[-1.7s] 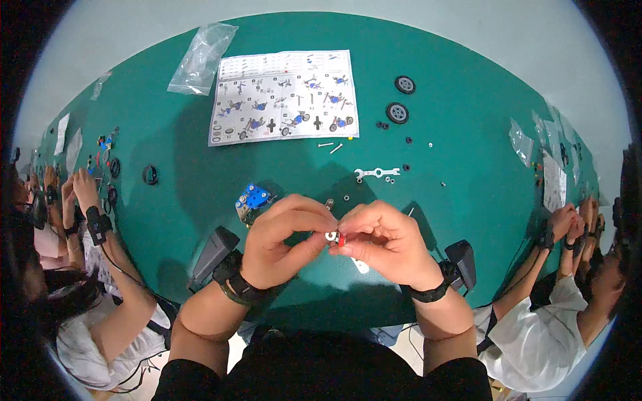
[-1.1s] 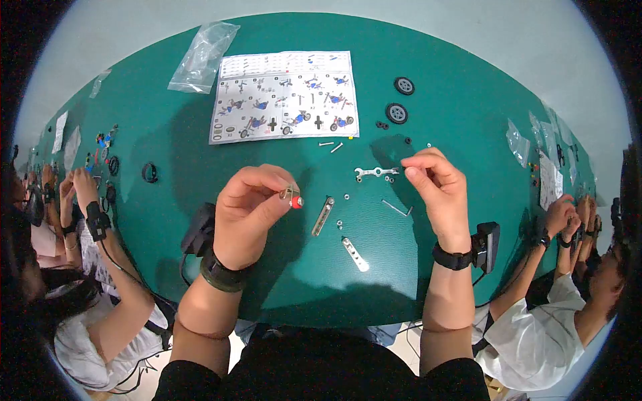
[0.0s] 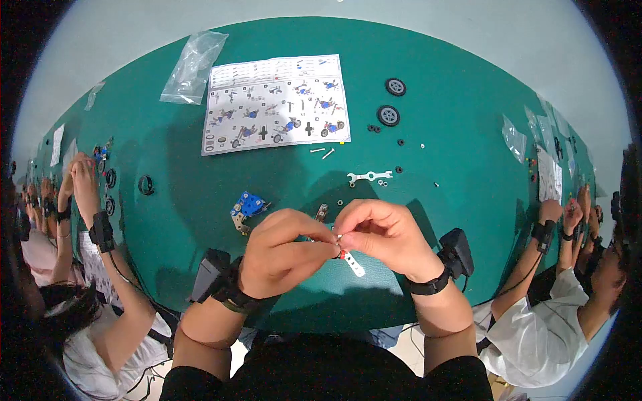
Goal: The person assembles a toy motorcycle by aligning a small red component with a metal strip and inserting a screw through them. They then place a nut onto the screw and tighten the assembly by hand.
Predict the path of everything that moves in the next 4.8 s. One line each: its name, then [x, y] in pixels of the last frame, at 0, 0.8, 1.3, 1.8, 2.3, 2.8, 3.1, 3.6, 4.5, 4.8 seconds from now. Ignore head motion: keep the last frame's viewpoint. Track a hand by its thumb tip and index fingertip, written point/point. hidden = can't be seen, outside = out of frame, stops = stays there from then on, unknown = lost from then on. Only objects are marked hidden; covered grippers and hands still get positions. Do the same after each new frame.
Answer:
red piece with metal bracket and screw: [340, 251] [338, 266] [335, 250] [337, 253] [335, 252] [334, 250] stops
small silver nut: [338, 238] [345, 256] [334, 243] hidden hidden hidden hidden hidden hidden hidden
left hand: [323, 257]/[334, 252] [330, 265]/[331, 255] [328, 251]/[326, 241] [330, 253]/[333, 243] [328, 251]/[332, 243] [328, 252]/[331, 240] [327, 248]/[330, 237] [324, 248]/[326, 235] [323, 247]/[327, 238] [325, 251]/[328, 242]
right hand: [345, 239]/[344, 236] [346, 260]/[346, 253] [343, 245]/[345, 239] [344, 242]/[344, 237] [341, 242]/[342, 238] [338, 239]/[344, 238] [338, 238]/[341, 236] stops

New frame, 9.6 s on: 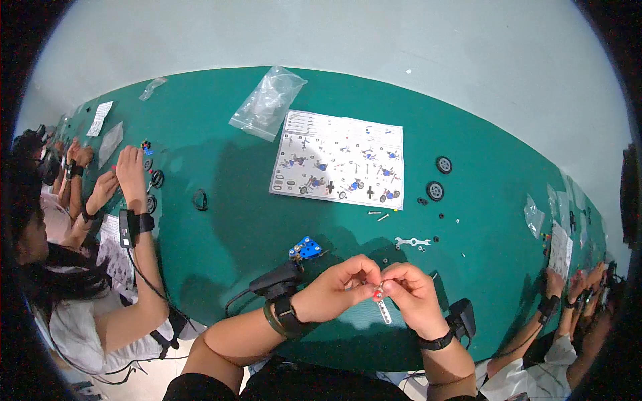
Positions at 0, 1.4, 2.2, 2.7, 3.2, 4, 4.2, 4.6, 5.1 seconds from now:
red piece with metal bracket and screw: [378, 294] [380, 295] [381, 290] [383, 289] [384, 286] [380, 277] stops
left hand: [375, 292]/[376, 284] [376, 294]/[376, 287] [376, 291]/[374, 283] [377, 293]/[386, 280] [377, 288]/[386, 278] [372, 273]/[377, 264] [373, 278]/[379, 269] [372, 281]/[380, 270] [377, 287]/[382, 270]

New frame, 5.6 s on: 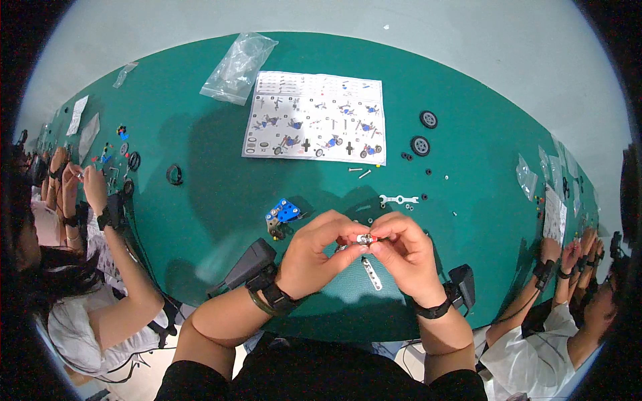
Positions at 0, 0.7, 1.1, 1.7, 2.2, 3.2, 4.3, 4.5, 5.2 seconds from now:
red piece with metal bracket and screw: [366, 239] [365, 240] [366, 241] [365, 241] [369, 238] [369, 237] [371, 254] [373, 259] [369, 267]
left hand: [363, 252]/[365, 233] [362, 252]/[364, 235] [363, 252]/[364, 235] [363, 253]/[365, 235] [362, 251]/[364, 233] [358, 246]/[365, 229] [360, 252]/[364, 248] [360, 258]/[364, 254] [360, 262]/[363, 259]

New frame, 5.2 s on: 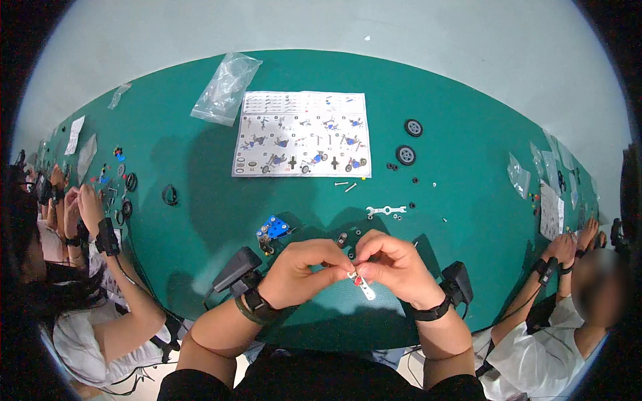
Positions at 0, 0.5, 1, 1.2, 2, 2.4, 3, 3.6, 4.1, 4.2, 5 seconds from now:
red piece with metal bracket and screw: [355, 278] [355, 284] [352, 289] [352, 287] [350, 284] [349, 275] [352, 281] [355, 279] [336, 272] [338, 275] [353, 288]
small silver nut: hidden hidden hidden hidden hidden hidden [357, 272] [355, 268] [366, 245] [363, 237] [362, 228]
left hand: [346, 273]/[348, 271] [346, 282]/[348, 274] [345, 289]/[351, 278] [344, 286]/[350, 278] [345, 284]/[353, 278] [344, 275]/[351, 267] [346, 278]/[351, 274] [350, 278]/[353, 273] [330, 269]/[335, 271] [331, 270]/[336, 272] [346, 284]/[350, 287]
right hand: [360, 269]/[359, 264] [359, 277]/[357, 271] [357, 281]/[358, 278] [356, 281]/[357, 275] [360, 275]/[357, 261] [360, 268]/[356, 256] [362, 271]/[358, 255] [363, 263]/[358, 262] [379, 246]/[379, 242] [378, 242]/[378, 240] [455, 191]/[454, 187]

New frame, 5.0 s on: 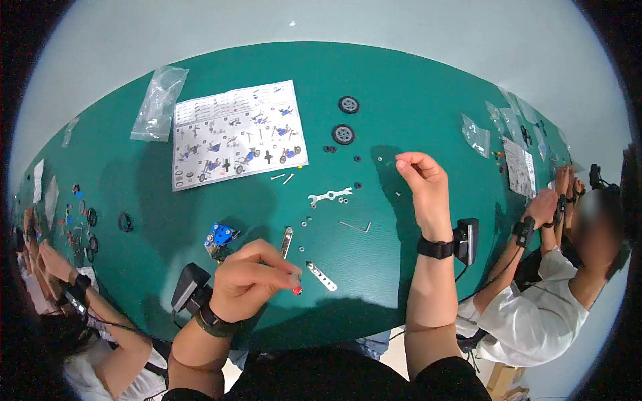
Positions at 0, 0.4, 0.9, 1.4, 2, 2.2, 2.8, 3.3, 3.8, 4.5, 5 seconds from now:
red piece with metal bracket and screw: [296, 286] [316, 306] [331, 307] [332, 307] [330, 307] [329, 307] [319, 304] [313, 300] [312, 296] [314, 298] [305, 300]
silver hex nut: [340, 198] [340, 198] [340, 198] [340, 198] [340, 198] [340, 198] [338, 235] [328, 245] [316, 284] [314, 294] [309, 287]
left hand: [288, 283]/[292, 286] [302, 302]/[317, 306] [317, 315]/[335, 316] [317, 312]/[335, 316] [313, 313]/[331, 316] [313, 313]/[332, 316] [306, 305]/[320, 308] [300, 301]/[314, 300] [304, 308]/[317, 308] [305, 307]/[317, 307] [296, 301]/[303, 297]
right hand: [400, 163]/[399, 159] [412, 154]/[411, 150] [397, 151]/[396, 150] [394, 152]/[395, 151] [352, 209]/[350, 199] [350, 207]/[348, 197] [338, 232]/[333, 228] [330, 243]/[325, 239] [318, 287]/[316, 279] [321, 303]/[314, 289] [317, 294]/[308, 283]

